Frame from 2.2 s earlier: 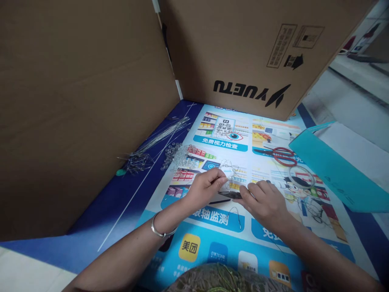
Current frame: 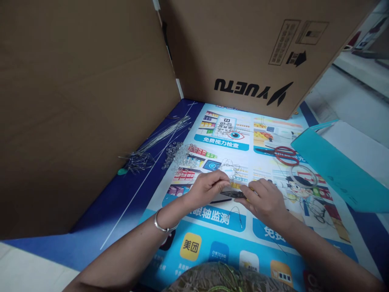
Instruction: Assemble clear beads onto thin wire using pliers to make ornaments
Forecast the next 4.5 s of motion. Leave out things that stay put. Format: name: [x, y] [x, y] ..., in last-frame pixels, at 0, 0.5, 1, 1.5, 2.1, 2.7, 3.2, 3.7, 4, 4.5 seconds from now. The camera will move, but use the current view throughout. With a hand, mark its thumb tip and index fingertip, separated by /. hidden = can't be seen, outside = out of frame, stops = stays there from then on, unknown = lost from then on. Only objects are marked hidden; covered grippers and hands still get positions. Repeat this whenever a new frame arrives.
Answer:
yellow-handled pliers: [237, 195] [237, 195] [236, 195] [236, 195] [244, 186] [243, 186] [241, 189] [240, 190] [243, 186] [249, 179]
left hand: [228, 183]/[228, 185] [229, 185]/[228, 186] [228, 185]/[227, 186] [229, 186]/[228, 186] [226, 201]/[222, 201] [186, 184]/[186, 185] [175, 196]/[176, 195] [179, 197]/[179, 199] [199, 193]/[200, 196] [189, 199]/[189, 200]
right hand: [240, 200]/[242, 190] [239, 203]/[243, 195] [238, 203]/[242, 196] [238, 203]/[241, 196] [246, 191]/[248, 182] [245, 192]/[246, 183] [243, 193]/[244, 185] [243, 194]/[243, 185] [245, 189]/[244, 181] [249, 183]/[247, 177]

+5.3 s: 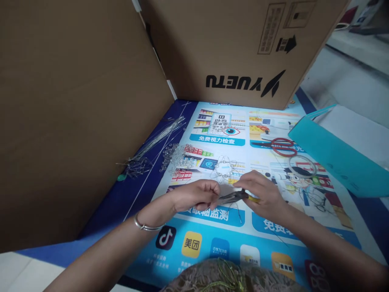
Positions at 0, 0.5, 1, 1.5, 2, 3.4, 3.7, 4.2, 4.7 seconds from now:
yellow-handled pliers: [239, 195] [237, 199] [238, 194] [240, 194] [241, 182] [241, 182] [239, 183] [241, 182] [239, 185]
thin wire piece with clear bead: [220, 195] [227, 196] [224, 192] [226, 191] [229, 186] [232, 184] [230, 184] [220, 178] [221, 179]
left hand: [220, 199]/[217, 198] [226, 200]/[225, 200] [222, 196]/[224, 202] [218, 191]/[225, 191] [229, 186]/[226, 186] [232, 182]/[231, 182] [229, 180]/[227, 184] [219, 169]/[219, 178] [220, 170]/[219, 179]
right hand: [243, 193]/[235, 186] [241, 198]/[234, 198] [237, 198]/[235, 197] [239, 199]/[239, 201] [239, 191]/[239, 191] [236, 189]/[237, 191] [236, 189]/[237, 191] [252, 179]/[246, 176] [250, 180]/[245, 178]

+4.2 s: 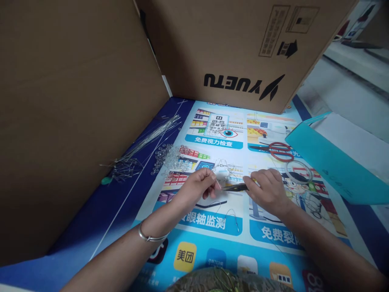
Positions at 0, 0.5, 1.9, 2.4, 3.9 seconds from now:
yellow-handled pliers: [239, 187] [237, 191] [237, 193] [238, 191] [232, 197]
left hand: [217, 175]/[217, 184] [218, 176]/[217, 185] [219, 186]/[220, 189] [218, 184]/[220, 186] [220, 179]/[217, 187]
right hand: [251, 185]/[244, 181] [248, 186]/[244, 184] [242, 196]/[245, 192] [239, 197]/[242, 191] [240, 196]/[238, 189]

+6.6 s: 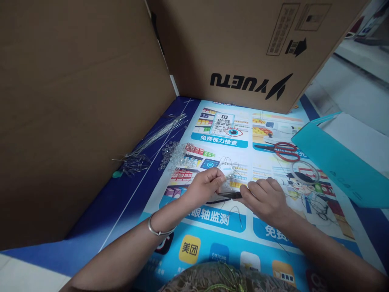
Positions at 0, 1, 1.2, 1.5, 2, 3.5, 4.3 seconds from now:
yellow-handled pliers: [235, 195] [235, 196] [235, 198] [234, 197] [234, 195] [243, 184] [244, 183]
left hand: [225, 177]/[223, 184] [225, 182]/[225, 185] [226, 185]/[227, 187] [226, 185]/[226, 188] [225, 183]/[225, 187] [214, 195]/[216, 192] [167, 199]/[167, 197]
right hand: [242, 196]/[243, 190] [236, 204]/[243, 201] [237, 204]/[244, 203] [236, 204]/[242, 201] [236, 202]/[242, 197] [243, 190]/[245, 182] [244, 188]/[244, 181]

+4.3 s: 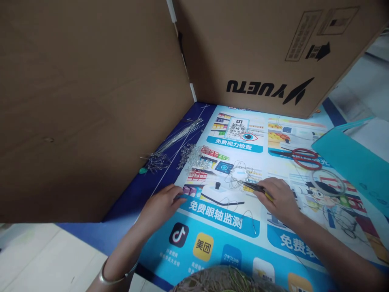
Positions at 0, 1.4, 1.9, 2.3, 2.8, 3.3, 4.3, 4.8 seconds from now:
yellow-handled pliers: [258, 188] [268, 181] [266, 186] [268, 183] [267, 181] [268, 181] [268, 184] [265, 185]
thin wire piece with clear bead: hidden hidden [252, 188] [254, 193] [255, 191] [255, 191] [254, 189] [247, 180]
left hand: [184, 197]/[183, 195] [247, 185]/[246, 186] [244, 188]/[245, 190] [249, 193]/[249, 195] [255, 188]/[251, 190] [255, 187]/[252, 190] [253, 187]/[253, 190] [245, 174]/[244, 180]
right hand: [258, 194]/[258, 186] [266, 188]/[268, 194] [264, 198]/[262, 197] [264, 197]/[260, 194] [259, 191]/[258, 190] [259, 187]/[259, 188] [259, 190]/[258, 191] [262, 188]/[260, 185]

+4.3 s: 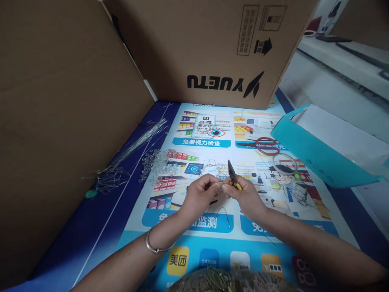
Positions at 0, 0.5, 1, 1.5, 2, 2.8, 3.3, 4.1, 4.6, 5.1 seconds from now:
yellow-handled pliers: [234, 178] [233, 178] [229, 183] [228, 185] stops
thin wire piece with clear bead: [222, 185] [213, 178] [209, 179] stops
left hand: [221, 183]/[222, 186] [210, 172]/[211, 178] [209, 171]/[209, 178] [209, 171]/[208, 179] [210, 173]/[209, 180] [210, 173]/[208, 178] [209, 173]/[208, 178] [212, 176]/[211, 181] [213, 175]/[210, 181] [210, 174]/[209, 179]
right hand: [226, 185]/[227, 186] [230, 182]/[228, 179] [238, 179]/[232, 176] [238, 179]/[232, 177] [238, 180]/[232, 178] [236, 180]/[232, 179] [238, 180]/[233, 178] [238, 180]/[232, 179] [236, 181]/[233, 180] [235, 184]/[237, 185]

